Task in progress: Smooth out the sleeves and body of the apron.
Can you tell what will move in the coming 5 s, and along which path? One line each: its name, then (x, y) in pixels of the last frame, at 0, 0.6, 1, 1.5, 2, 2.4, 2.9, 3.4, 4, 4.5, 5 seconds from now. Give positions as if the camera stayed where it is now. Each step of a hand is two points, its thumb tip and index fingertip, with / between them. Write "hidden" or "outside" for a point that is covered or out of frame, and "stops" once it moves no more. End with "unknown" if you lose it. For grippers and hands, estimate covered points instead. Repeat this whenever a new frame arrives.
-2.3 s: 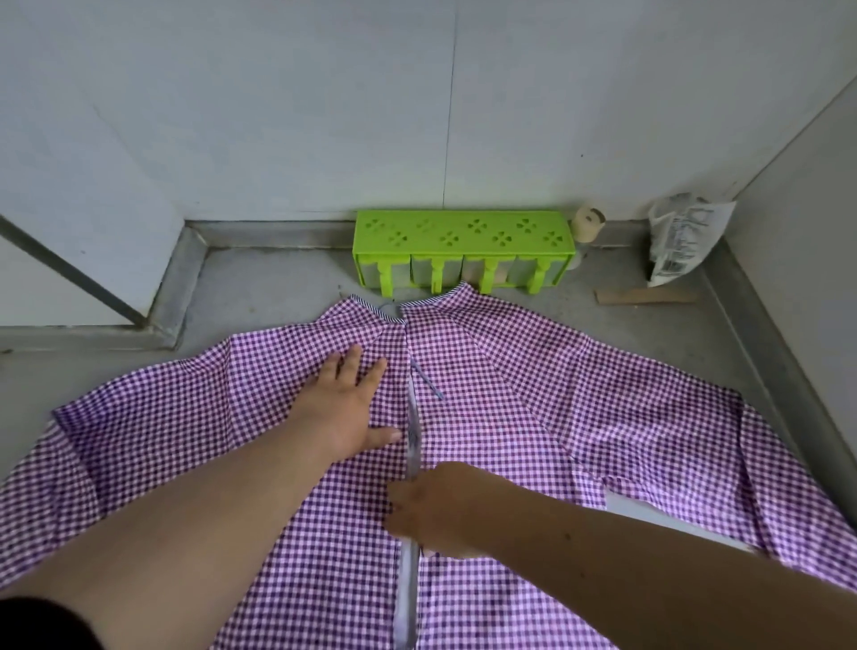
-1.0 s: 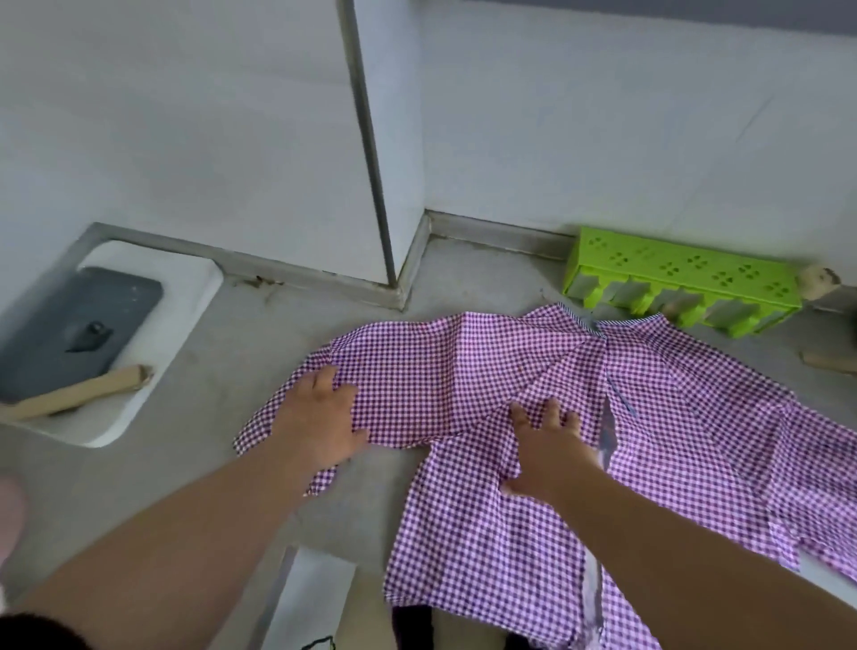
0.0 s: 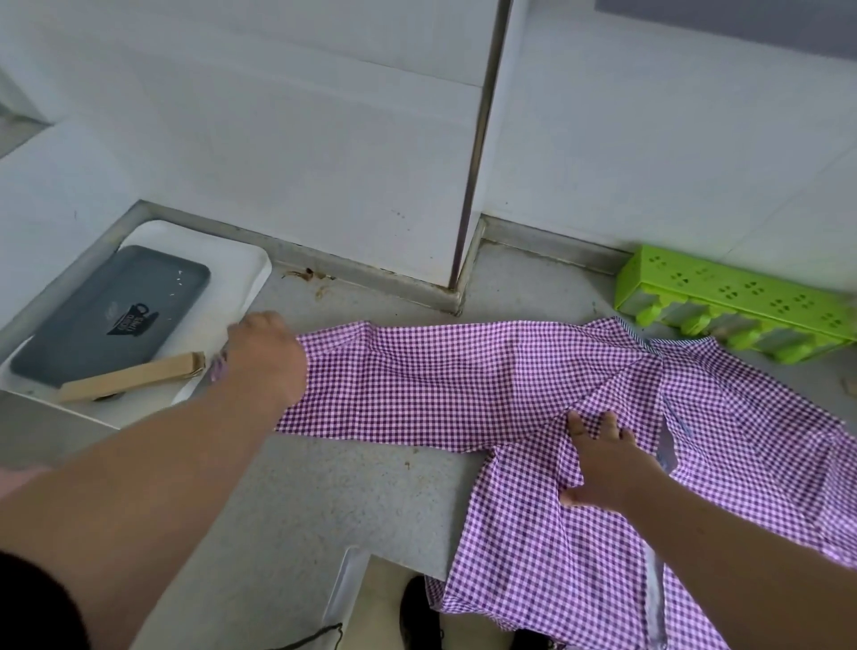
purple checkered long-sleeved apron: (643, 489) (646, 488) (637, 489) (641, 490) (637, 487) (640, 491) (638, 490) (630, 486) (628, 482) (653, 514) (691, 525)
left hand: (287, 355)/(271, 333) (414, 426)/(388, 412) (545, 463)/(552, 389) (541, 478)/(546, 379) (538, 432)/(505, 415) (493, 458)/(473, 470) (482, 455)/(478, 427) (552, 380)/(547, 339) (550, 373)/(520, 369) (585, 335)/(556, 356) (603, 337)/(583, 365)
right hand: (554, 495)/(575, 405) (561, 467)/(576, 404) (618, 477)/(618, 424) (663, 582)/(653, 575) (630, 570)/(583, 516) (631, 572)/(582, 518) (635, 549)/(598, 499) (722, 444)/(704, 430) (755, 439)/(785, 407) (799, 429)/(807, 455) outside

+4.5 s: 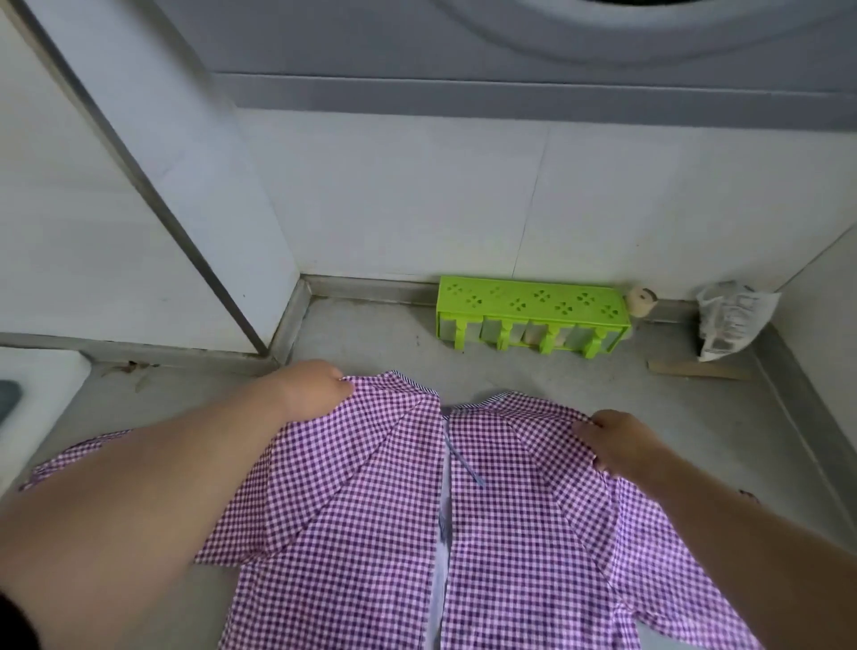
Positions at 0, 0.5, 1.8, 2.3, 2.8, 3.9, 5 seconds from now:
purple checkered long-sleeved apron: (442, 543) (436, 551) outside outside (307, 599) outside (256, 613)
left hand: (356, 378)/(344, 402) (318, 386)/(308, 416) unknown
right hand: (575, 422)/(587, 446) (599, 413)/(601, 430) (344, 262)/(293, 262) unknown

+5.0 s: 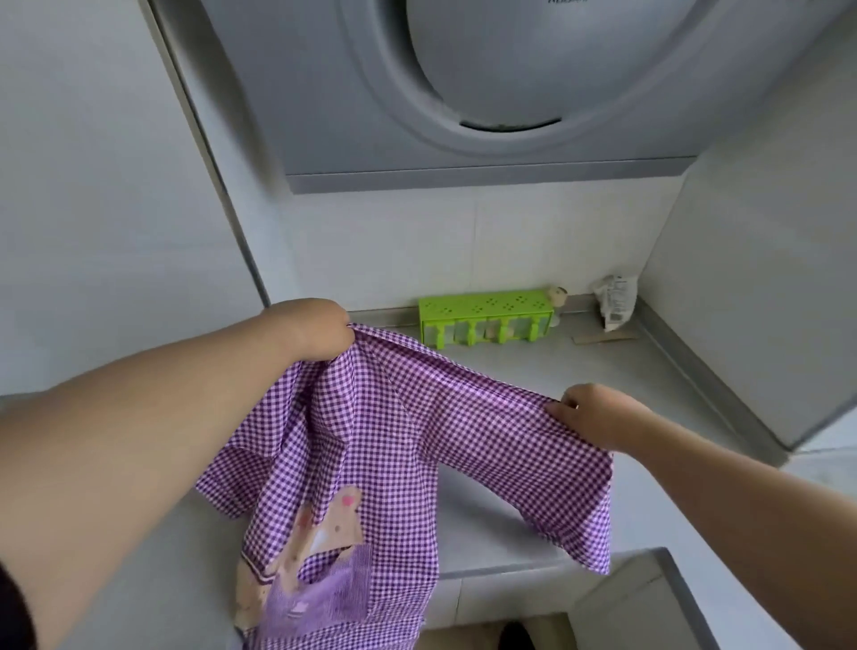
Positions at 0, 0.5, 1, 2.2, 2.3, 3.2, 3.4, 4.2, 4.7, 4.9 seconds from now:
purple checkered long-sleeved apron: (362, 476) (472, 457) (527, 451) (505, 451) (507, 452) (514, 453) (508, 447) (505, 456) stops
left hand: (343, 332)/(337, 348) (460, 334)/(449, 344) (511, 351)/(496, 358) (427, 393)/(413, 416) (445, 367)/(424, 393) (451, 359)/(436, 382) (441, 393)/(418, 406) (405, 376)/(390, 377) (467, 343)/(449, 360) (477, 360)/(457, 369)
right hand: (547, 403)/(563, 421) (670, 453)/(675, 456) (624, 383)/(619, 376) (508, 436)/(519, 394) (508, 440)/(518, 396) (506, 424)/(503, 388) (502, 430)/(510, 384) stops

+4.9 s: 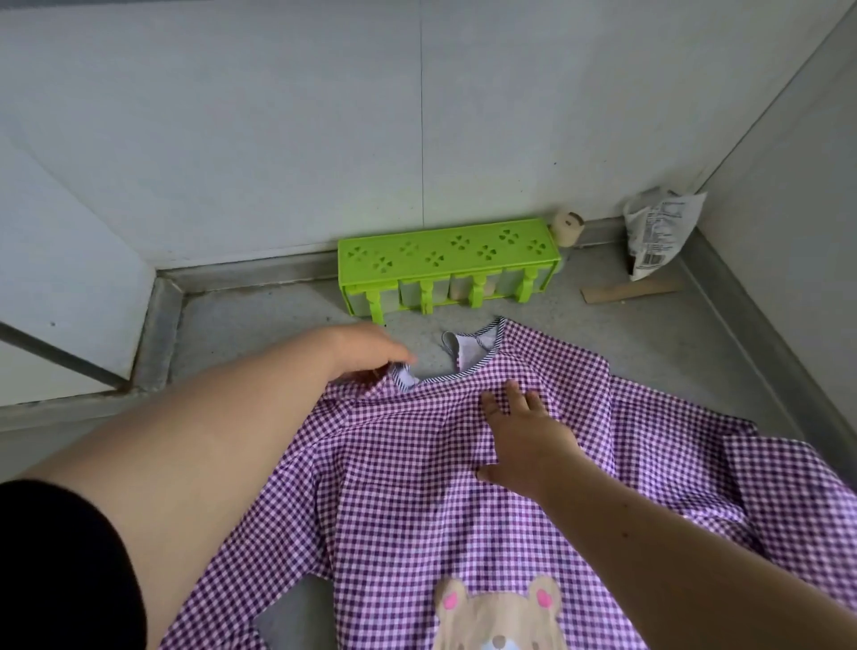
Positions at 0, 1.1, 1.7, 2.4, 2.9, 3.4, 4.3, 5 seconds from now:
purple checkered long-sleeved apron: (475, 516) (479, 496) (462, 532) (445, 534) (431, 551) (441, 534) (459, 495) (480, 490)
left hand: (427, 358)/(400, 359) (369, 379)/(361, 363) (220, 542)/(206, 496) (117, 577)/(106, 545) (95, 574)/(105, 556) (192, 625)/(227, 540) (301, 575)/(295, 585) (323, 552)/(341, 558)
right hand: (475, 468)/(489, 384) (480, 451)/(493, 373) (380, 539)/(390, 418) (375, 535)/(380, 409) (375, 536)/(380, 409) (373, 533)/(380, 408) (404, 534)/(436, 440) (460, 558)/(439, 443)

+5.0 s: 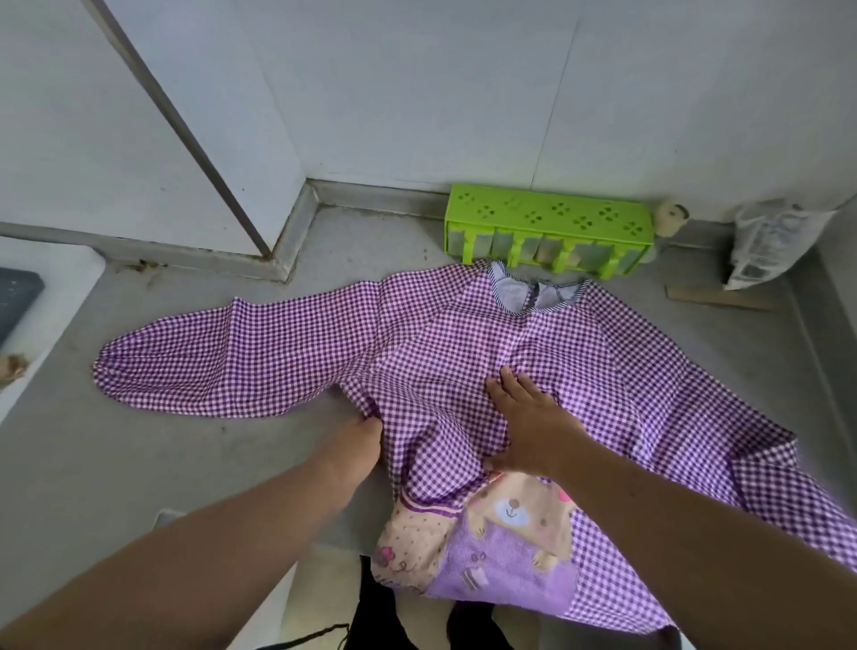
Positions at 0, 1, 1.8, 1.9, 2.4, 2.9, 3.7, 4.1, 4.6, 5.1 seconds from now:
purple checkered long-sleeved apron: (516, 415) (491, 430) (490, 437) (490, 434) (491, 440) (502, 426) (462, 412) (477, 414) stops
left hand: (380, 416)/(389, 430) (370, 473)/(382, 453) (366, 560)/(382, 526) (377, 560)/(397, 522) (332, 628)/(338, 602) (321, 457)/(337, 396) (379, 514)/(382, 418) (411, 544)/(425, 423) (410, 550)/(428, 424) (331, 467)/(287, 422)
right hand: (483, 461)/(492, 370) (456, 509)/(504, 409) (452, 502)/(504, 404) (456, 502)/(505, 404) (465, 496)/(510, 398) (462, 477)/(510, 397) (514, 461)/(529, 417) (609, 587)/(676, 601) (695, 588)/(713, 580) (501, 540)/(532, 457)

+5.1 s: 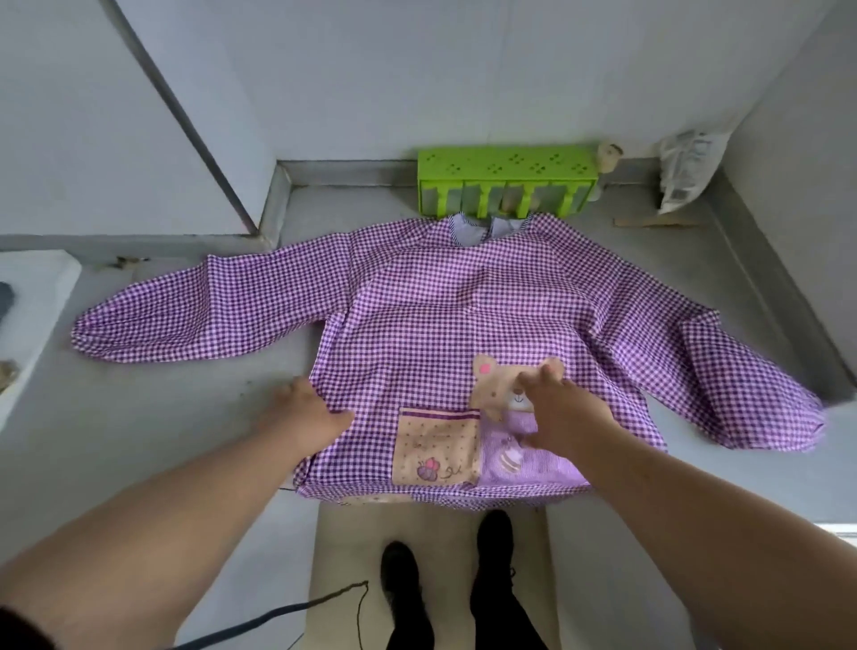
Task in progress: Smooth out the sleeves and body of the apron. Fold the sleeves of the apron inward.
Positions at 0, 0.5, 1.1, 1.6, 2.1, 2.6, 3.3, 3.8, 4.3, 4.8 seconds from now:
purple checkered long-sleeved apron: (475, 348) (472, 353) (476, 354) (474, 351) (421, 344) (433, 349) (442, 352) (457, 353) stops
left hand: (353, 407)/(302, 379) (311, 412)/(333, 421) (323, 421)/(303, 396) (376, 407)/(382, 317) (382, 359)/(346, 298) (455, 382)/(462, 308) (454, 384)/(468, 312) (439, 387)/(430, 309) (384, 360)/(391, 318) (257, 333)/(237, 320)
right hand: (514, 439)/(527, 368) (508, 441)/(515, 380) (504, 438)/(518, 373) (526, 416)/(560, 335) (478, 387)/(481, 326) (608, 349)/(632, 323) (540, 359)/(558, 301) (500, 366)/(497, 294) (436, 333)/(440, 285) (409, 352)/(412, 280)

